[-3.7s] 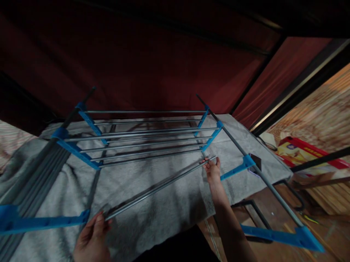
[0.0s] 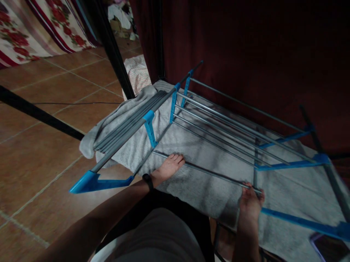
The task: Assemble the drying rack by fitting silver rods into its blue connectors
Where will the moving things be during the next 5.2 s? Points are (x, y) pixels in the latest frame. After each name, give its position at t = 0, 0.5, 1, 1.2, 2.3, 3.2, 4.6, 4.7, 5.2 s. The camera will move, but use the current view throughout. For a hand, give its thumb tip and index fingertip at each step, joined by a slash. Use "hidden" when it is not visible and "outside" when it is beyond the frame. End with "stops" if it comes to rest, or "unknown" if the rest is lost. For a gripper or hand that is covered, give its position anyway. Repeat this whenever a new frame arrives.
silver rod: (203, 170) (204, 169) (198, 166) (197, 164) (198, 170) stops
left hand: (178, 164)/(183, 162) (183, 166)/(184, 161) (178, 161)/(181, 159) (178, 160)/(181, 157) (185, 167)/(184, 161) (187, 169)/(186, 165) stops
right hand: (250, 187)/(259, 190) (249, 185)/(260, 189) (246, 186)/(257, 189) (246, 187)/(253, 188) (247, 195)/(248, 194) (247, 196)/(249, 195) (232, 191)/(231, 190) (232, 191)/(230, 190) (261, 212)/(263, 210)

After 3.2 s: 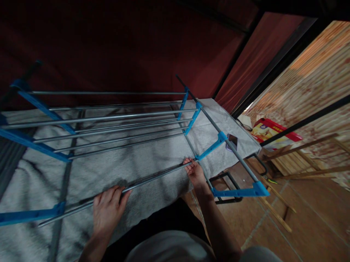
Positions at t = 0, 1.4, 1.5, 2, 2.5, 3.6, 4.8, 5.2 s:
left hand: (129, 193)/(126, 189) (130, 192)/(128, 190) (130, 192)/(128, 190) (130, 192)/(129, 189) (131, 192)/(131, 188) (135, 192)/(135, 189) (57, 221)/(58, 212) (59, 220)/(61, 213)
right hand: (190, 161)/(191, 159) (180, 167)/(180, 167) (180, 168)/(180, 168) (201, 162)/(203, 159) (200, 162)/(200, 158) unknown

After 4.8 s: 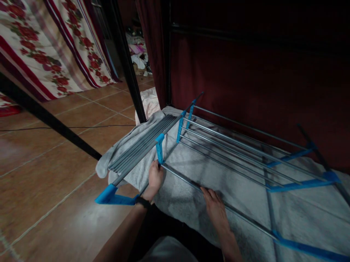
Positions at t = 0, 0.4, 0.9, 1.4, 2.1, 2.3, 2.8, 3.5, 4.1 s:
right hand: (210, 201)/(200, 189) (209, 200)/(200, 188) (210, 200)/(200, 188) (210, 200)/(200, 189) (209, 200)/(200, 189) (208, 200)/(199, 188) (208, 199)/(199, 188) (205, 195)/(199, 188) (183, 156)/(183, 147)

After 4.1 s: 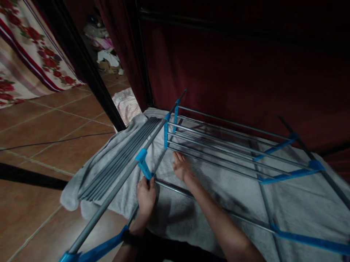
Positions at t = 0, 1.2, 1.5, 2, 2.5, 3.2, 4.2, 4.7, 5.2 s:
silver rod: (208, 202) (208, 202) (208, 202) (208, 202) (208, 202) (209, 186) stops
drying rack frame with blue connectors: hidden (207, 162) (207, 162) (206, 159) (208, 159) (212, 153) (209, 150) (210, 152) (211, 155)
right hand: (174, 164)/(172, 153) (169, 150)/(164, 148) (168, 152)/(164, 145) (252, 213)/(252, 206) (285, 240)/(288, 239) (290, 210)/(286, 206) (286, 204)/(282, 201) (286, 207)/(282, 202) (284, 208)/(281, 203)

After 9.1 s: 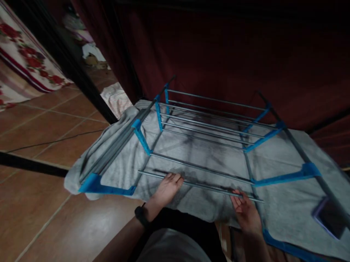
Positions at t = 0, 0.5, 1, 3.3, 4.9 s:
silver rod: (197, 186) (196, 182) (192, 180) (193, 178) (195, 183)
left hand: (177, 184)/(182, 183) (177, 181)/(183, 179) (173, 180)/(182, 176) (154, 166)/(149, 168) (156, 167)/(153, 171)

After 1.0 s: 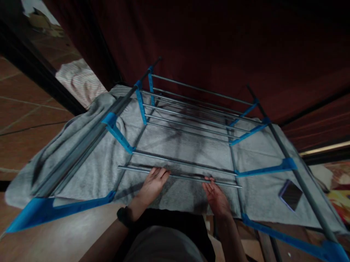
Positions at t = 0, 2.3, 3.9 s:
left hand: (160, 179)/(170, 174) (137, 166)/(132, 169) (140, 167)/(137, 171)
right hand: (211, 183)/(211, 181) (237, 185)/(241, 186) (233, 187)/(239, 189)

